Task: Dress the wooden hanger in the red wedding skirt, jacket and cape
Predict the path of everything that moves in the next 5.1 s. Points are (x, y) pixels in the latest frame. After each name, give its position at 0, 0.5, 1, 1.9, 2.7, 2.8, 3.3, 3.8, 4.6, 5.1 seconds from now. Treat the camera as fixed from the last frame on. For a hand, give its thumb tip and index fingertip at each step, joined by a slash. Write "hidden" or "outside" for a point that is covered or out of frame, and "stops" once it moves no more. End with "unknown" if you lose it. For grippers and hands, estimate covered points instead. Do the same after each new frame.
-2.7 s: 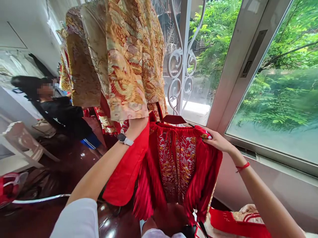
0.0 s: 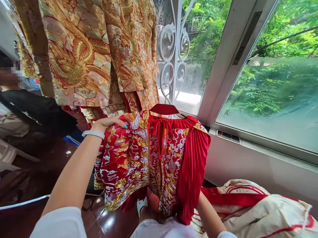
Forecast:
red jacket with gold and silver embroidery: (137, 155) (150, 152) (157, 142) (157, 139) (162, 139) (162, 139) (163, 140) (164, 138) (161, 138) (160, 140)
left hand: (127, 128)/(133, 120) (140, 132)/(147, 124) (145, 129)/(147, 123) (199, 131)/(205, 122) (197, 191)/(209, 177) outside (157, 132)/(144, 125) (165, 138)/(163, 127) (128, 126)/(131, 125) (129, 125)/(131, 125)

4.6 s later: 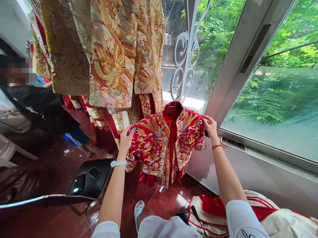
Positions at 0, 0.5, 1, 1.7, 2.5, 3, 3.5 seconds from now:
left hand: (134, 128)/(136, 127) (135, 127)/(136, 126) (161, 158)/(155, 154) (161, 161)/(159, 154) (171, 171)/(171, 166) (167, 166)/(169, 161) (136, 117)/(137, 118)
right hand: (202, 119)/(200, 117) (204, 116)/(202, 119) (193, 150)/(197, 147) (180, 155)/(186, 155) (181, 170)/(181, 172) (179, 165)/(177, 164) (208, 125)/(206, 123)

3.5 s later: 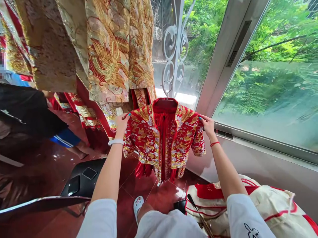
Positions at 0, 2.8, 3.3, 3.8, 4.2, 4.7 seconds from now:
left hand: (131, 113)/(131, 114) (168, 195)/(167, 188) (170, 195)/(168, 186) (170, 193)/(169, 184) (170, 192)/(168, 183) (171, 189)/(169, 182)
right hand: (199, 118)/(198, 116) (174, 198)/(175, 193) (177, 200)/(179, 198) (173, 193)/(173, 189) (173, 191)/(173, 185) (171, 188)/(172, 183)

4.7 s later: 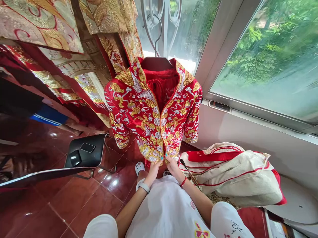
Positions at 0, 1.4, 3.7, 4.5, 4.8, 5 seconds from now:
left hand: (163, 158)/(162, 152) (164, 158)/(162, 154) (158, 157)/(154, 157) (162, 146)/(160, 145) (160, 138)/(156, 129) (160, 138)/(158, 128)
right hand: (164, 157)/(164, 153) (164, 157)/(165, 159) (162, 150)/(166, 153) (163, 138)/(166, 140) stops

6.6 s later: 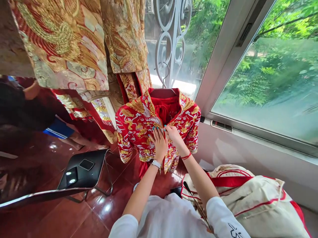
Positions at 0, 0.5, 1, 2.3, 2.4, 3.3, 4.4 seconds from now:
red jacket with gold and silver embroidery: (160, 129) (160, 129) (160, 131) (161, 129) (162, 130) (164, 135) (162, 131)
left hand: (164, 137)/(159, 128) (164, 138)/(161, 129) (150, 139)/(141, 130) unknown
right hand: (163, 127)/(167, 131) (164, 115)/(167, 119) (188, 104)/(188, 109) (191, 146)/(190, 147) (183, 150)/(182, 151) (194, 153)/(194, 154) (198, 107)/(197, 105)

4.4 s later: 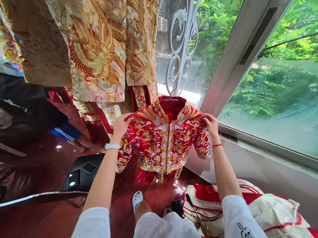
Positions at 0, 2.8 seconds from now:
right hand: (203, 117)/(202, 115) (181, 167)/(183, 170)

